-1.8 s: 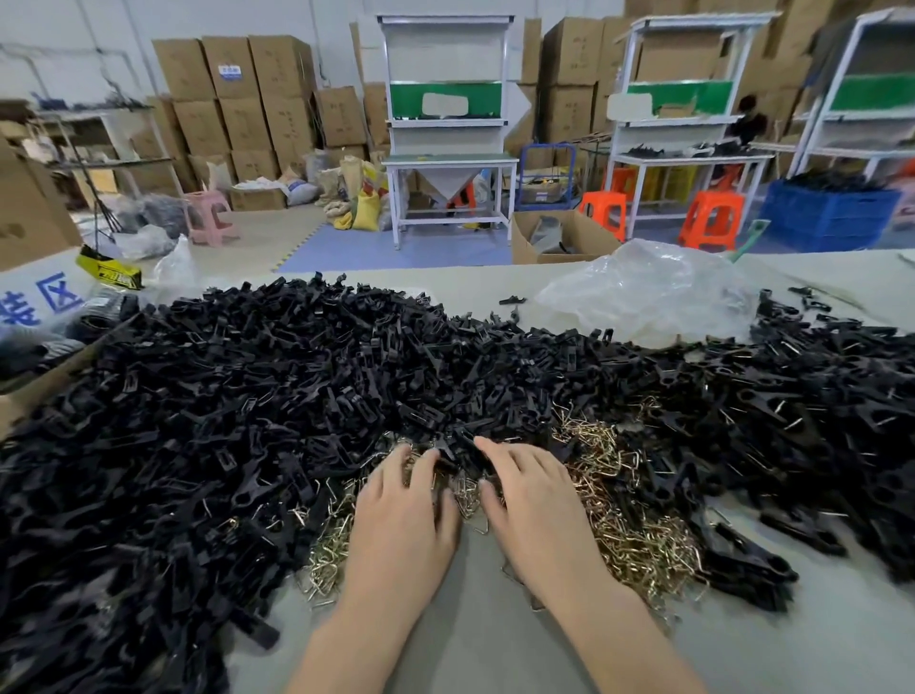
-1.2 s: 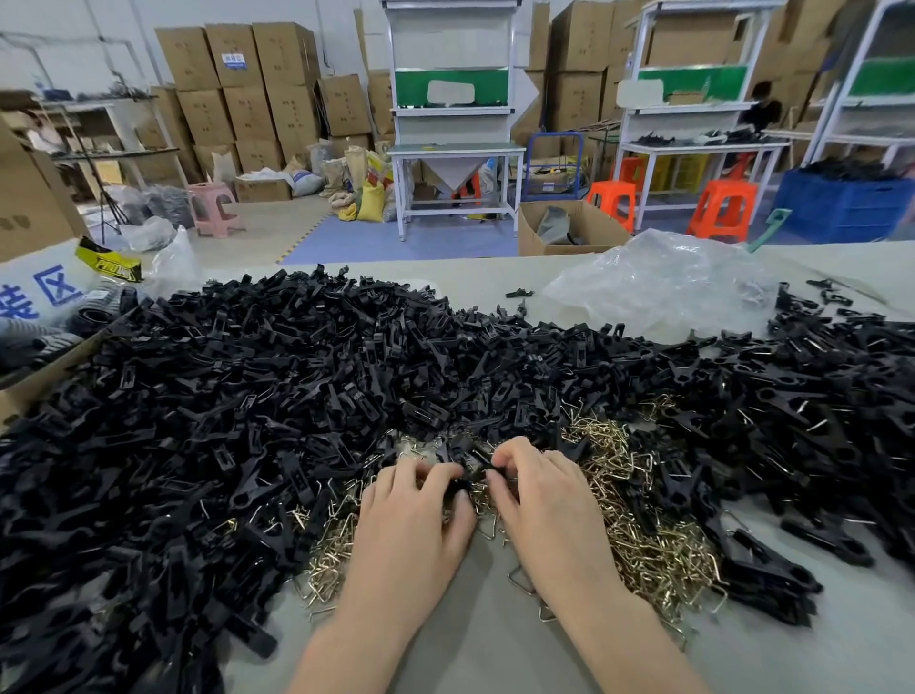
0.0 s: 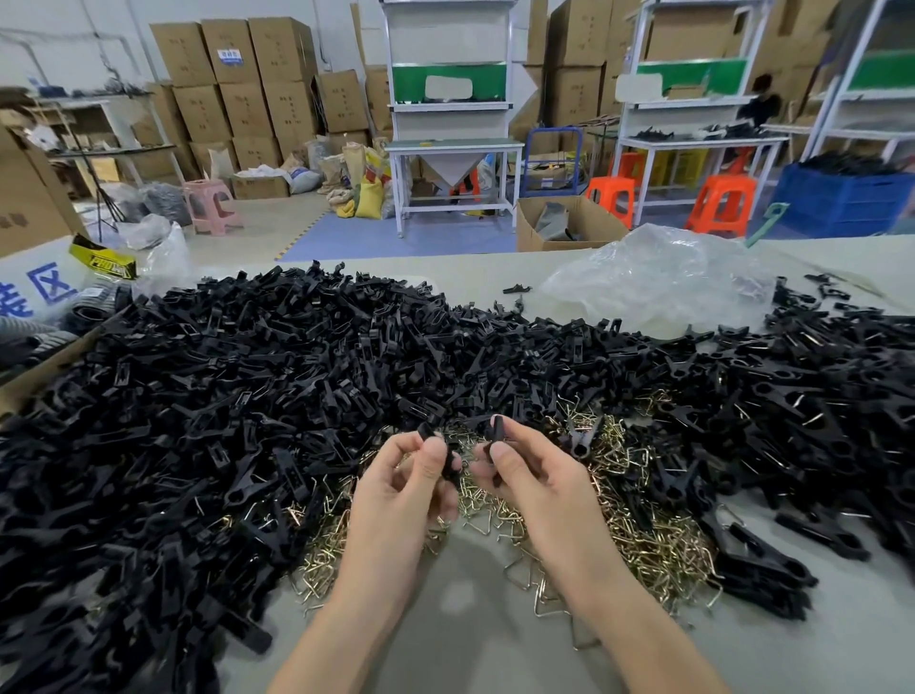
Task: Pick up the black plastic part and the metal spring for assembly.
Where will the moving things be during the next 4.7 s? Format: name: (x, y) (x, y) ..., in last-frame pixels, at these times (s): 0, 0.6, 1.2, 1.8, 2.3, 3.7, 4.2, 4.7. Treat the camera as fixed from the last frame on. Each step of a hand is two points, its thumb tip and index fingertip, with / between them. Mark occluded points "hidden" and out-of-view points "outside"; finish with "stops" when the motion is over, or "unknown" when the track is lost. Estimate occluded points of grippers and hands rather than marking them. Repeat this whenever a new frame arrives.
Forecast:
black plastic clip half: (496, 434) (491, 440) (489, 443) (490, 444) (504, 440) (488, 440) (478, 455) (476, 461)
black plastic clip half: (436, 446) (466, 441) (466, 444) (469, 447) (490, 437) (478, 435) (473, 466) (470, 473)
brass wire spring: hidden hidden hidden hidden hidden (458, 466) (445, 443) (456, 453)
left hand: (444, 443)/(451, 454) (464, 465)/(475, 439) (472, 463)/(466, 456) (467, 469)/(474, 462) (451, 472)/(471, 447) (450, 470)/(469, 442) (432, 442)/(449, 448) (450, 448)/(458, 460)
right hand: (494, 448)/(491, 417) (489, 454)/(484, 420) (488, 454)/(486, 419) (485, 455)/(479, 420) (496, 448)/(485, 426) (482, 469)/(475, 433) (468, 476)/(472, 432) (470, 482)/(464, 443)

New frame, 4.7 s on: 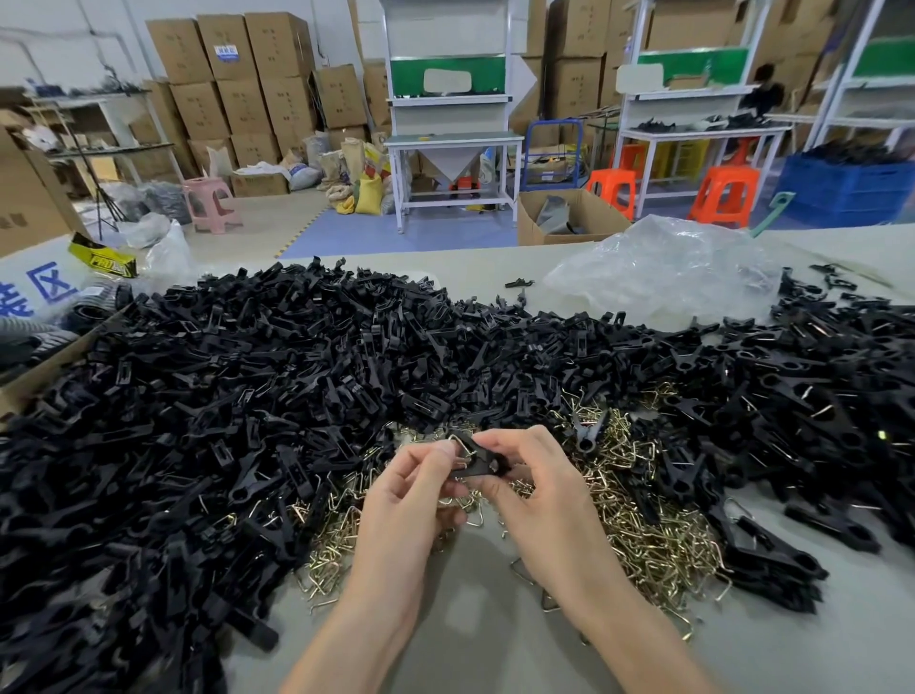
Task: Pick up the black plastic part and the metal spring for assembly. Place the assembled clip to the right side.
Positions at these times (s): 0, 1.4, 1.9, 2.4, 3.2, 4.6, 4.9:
black plastic clip half: (480, 456) (481, 457) (442, 510) (445, 538) (451, 524) hidden hidden
black plastic clip half: (475, 468) (473, 470) (421, 486) (427, 512) (431, 498) hidden hidden
left hand: (454, 444)/(462, 455) (466, 459)/(479, 463) (479, 492)/(501, 500) (495, 505)/(488, 544) (476, 472)/(458, 548) (370, 400)/(358, 384) (348, 350)/(347, 346)
right hand: (474, 477)/(469, 438) (480, 477)/(466, 438) (453, 514)/(425, 479) (465, 526)/(427, 496) (444, 542)/(440, 433) (525, 435)/(518, 397) (522, 439)/(514, 401)

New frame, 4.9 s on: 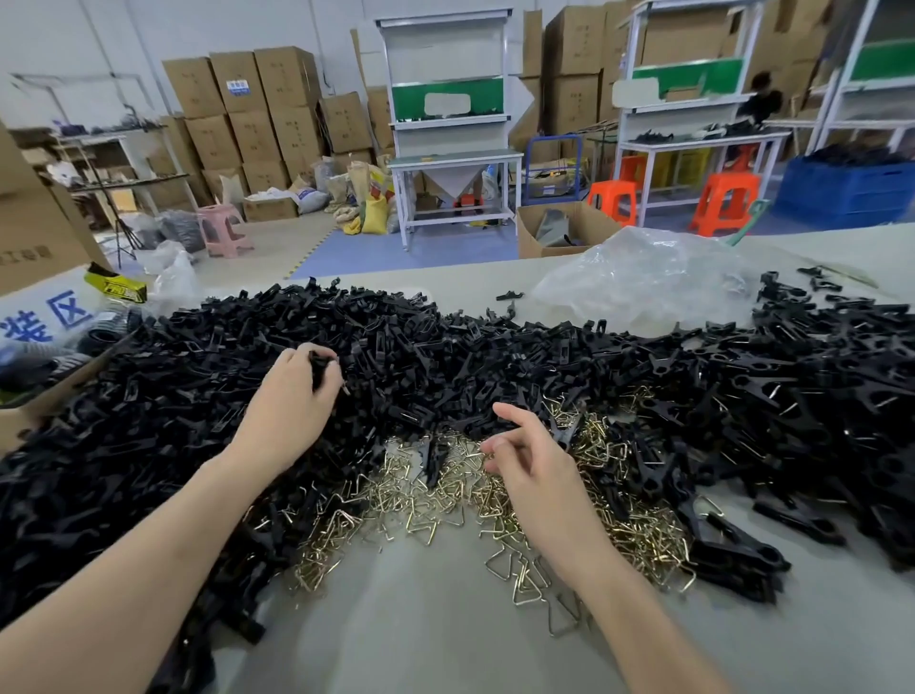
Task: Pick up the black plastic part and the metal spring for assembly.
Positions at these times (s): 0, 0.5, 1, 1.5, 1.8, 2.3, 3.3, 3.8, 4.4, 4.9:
black plastic clip half: (317, 369) (439, 495) (448, 477) (468, 448) (486, 443) (493, 454) (474, 459) (476, 458) (482, 455) (487, 447)
black plastic clip half: hidden (405, 466) (402, 452) (397, 456) (418, 463) (416, 441) (451, 443) (452, 442) (461, 443) (472, 440)
left hand: (334, 363)/(334, 360) (439, 453)/(461, 485) (436, 443)/(455, 449) (425, 456)/(440, 444) (443, 464)/(455, 446) (428, 457)/(452, 470) (447, 467)/(446, 463) (448, 469)/(447, 466) (462, 477)/(458, 456) (465, 479)/(471, 442)
right hand: (496, 442)/(488, 406) (442, 481)/(429, 435) (445, 482)/(435, 467) (471, 454)/(462, 437) (484, 451)/(477, 435) (499, 450)/(489, 439) (463, 471)/(460, 426) (466, 471)/(461, 427) (469, 464)/(467, 422) (470, 456)/(451, 441)

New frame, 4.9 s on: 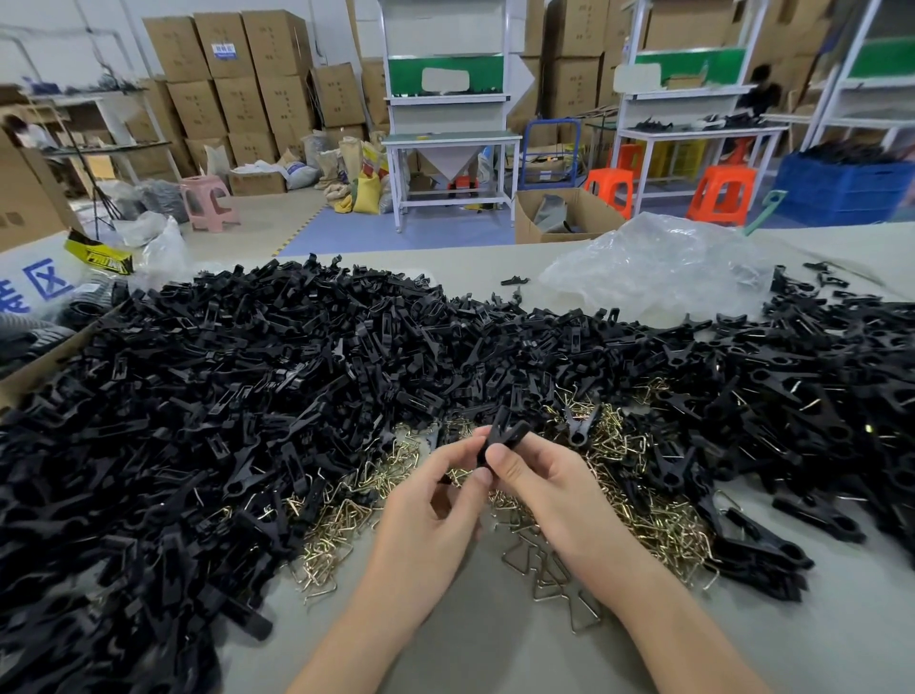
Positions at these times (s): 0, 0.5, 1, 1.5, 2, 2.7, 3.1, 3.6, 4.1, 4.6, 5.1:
black plastic clip half: (509, 438) (525, 419) (512, 425) (510, 428) (480, 461) (477, 464) (475, 462) (466, 479) (450, 501) (449, 518) (451, 527)
black plastic clip half: (495, 431) (519, 416) (506, 421) (503, 424) (474, 448) (471, 450) (470, 450) (460, 466) (440, 496) (433, 511) (435, 517)
left hand: (486, 471)/(494, 433) (402, 480)/(397, 455) (441, 502)/(443, 458) (434, 480)/(427, 484) (431, 455)/(446, 447) (430, 449)/(453, 469) (448, 458)/(465, 465) (437, 468)/(462, 484) (446, 437)/(487, 451) (421, 426)/(488, 453) (453, 448)/(466, 498)
right hand: (492, 447)/(470, 431) (501, 437)/(500, 409) (489, 448)/(488, 416) (487, 449)/(487, 417) (475, 471)/(465, 428) (474, 476)/(472, 442) (474, 476)/(471, 443) (469, 490)/(462, 456) (433, 511)/(429, 468) (415, 530)/(403, 498) (416, 522)/(407, 510)

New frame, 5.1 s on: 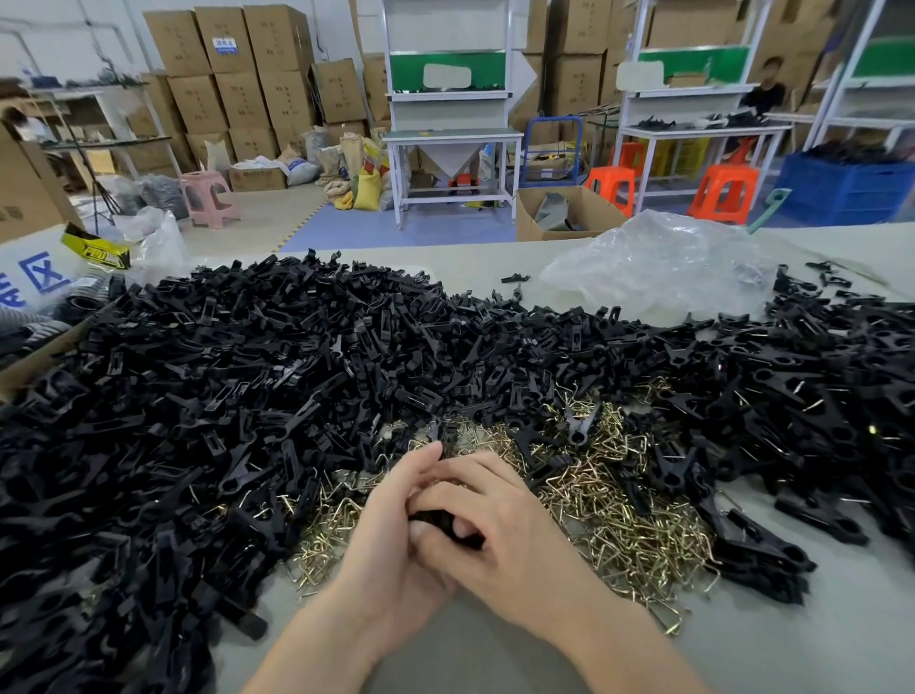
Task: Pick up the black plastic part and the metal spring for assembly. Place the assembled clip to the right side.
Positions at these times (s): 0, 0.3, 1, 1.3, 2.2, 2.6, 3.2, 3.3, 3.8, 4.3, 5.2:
black plastic clip half: (449, 527) (448, 529) (440, 510) (451, 470) hidden hidden hidden hidden hidden hidden hidden
black plastic clip half: (433, 517) (435, 520) (431, 506) (445, 458) hidden hidden hidden hidden hidden hidden hidden
black plastic clip half: hidden hidden hidden hidden hidden (458, 463) (464, 446) (462, 445) (501, 432) (485, 450) (472, 460)
black plastic clip half: hidden hidden hidden hidden hidden hidden hidden hidden hidden (436, 444) (466, 443)
left hand: (451, 447)/(464, 497) (449, 448)/(476, 486) (422, 432)/(468, 451) (395, 426)/(431, 425) (443, 485)/(435, 450) (433, 490)/(440, 494) (437, 473)/(440, 459) (433, 460)/(442, 443) (462, 458)/(477, 447) (435, 452)/(444, 418) (448, 455)/(468, 436)
right hand: (413, 521)/(404, 509) (411, 527)/(402, 513) (419, 517)/(408, 490) (460, 481)/(451, 448) (485, 461)/(471, 425) (482, 476)/(467, 446) (475, 469)/(468, 463) (469, 459)/(464, 457) (502, 434)/(487, 419) (479, 445)/(460, 443) (471, 459)/(461, 446)

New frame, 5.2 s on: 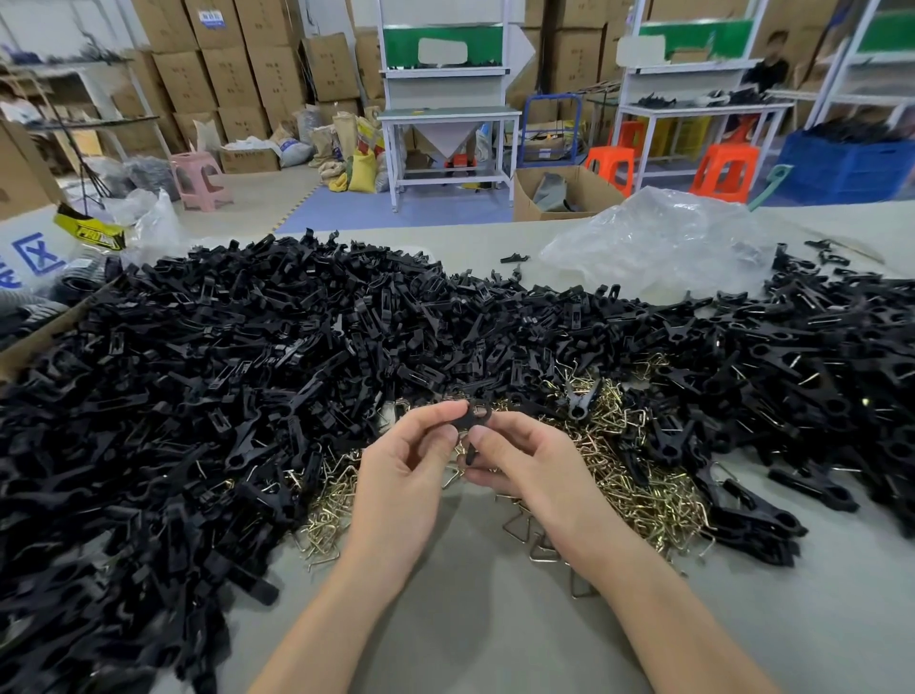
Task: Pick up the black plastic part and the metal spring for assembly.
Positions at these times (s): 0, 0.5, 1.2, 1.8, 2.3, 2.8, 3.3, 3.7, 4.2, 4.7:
black plastic clip half: (473, 434) (473, 438) (510, 409) (474, 433) (475, 431) (470, 436) (469, 437) (460, 448) (443, 483) (457, 499)
black plastic clip half: (467, 416) (472, 421) (504, 395) (470, 419) (470, 417) (467, 421) (466, 422) (458, 435) (435, 476) (451, 489)
brass wire spring: hidden hidden hidden (447, 423) (444, 422) (436, 425) (422, 415) (445, 444) hidden hidden
left hand: (450, 429)/(470, 410) (447, 429)/(438, 371) (440, 453)/(431, 459) (431, 414)/(445, 432) (426, 411)/(443, 429) (430, 415)/(444, 426) (436, 421)/(429, 401) (427, 433)/(448, 415) (437, 408)/(475, 415) (457, 401)/(496, 434)
right hand: (473, 433)/(462, 421) (468, 441)/(466, 411) (505, 411)/(518, 391) (469, 441)/(478, 412) (471, 438)/(479, 412) (463, 446)/(475, 416) (463, 445)/(476, 418) (451, 461)/(462, 430) (418, 489)/(414, 466) (430, 502)/(436, 488)

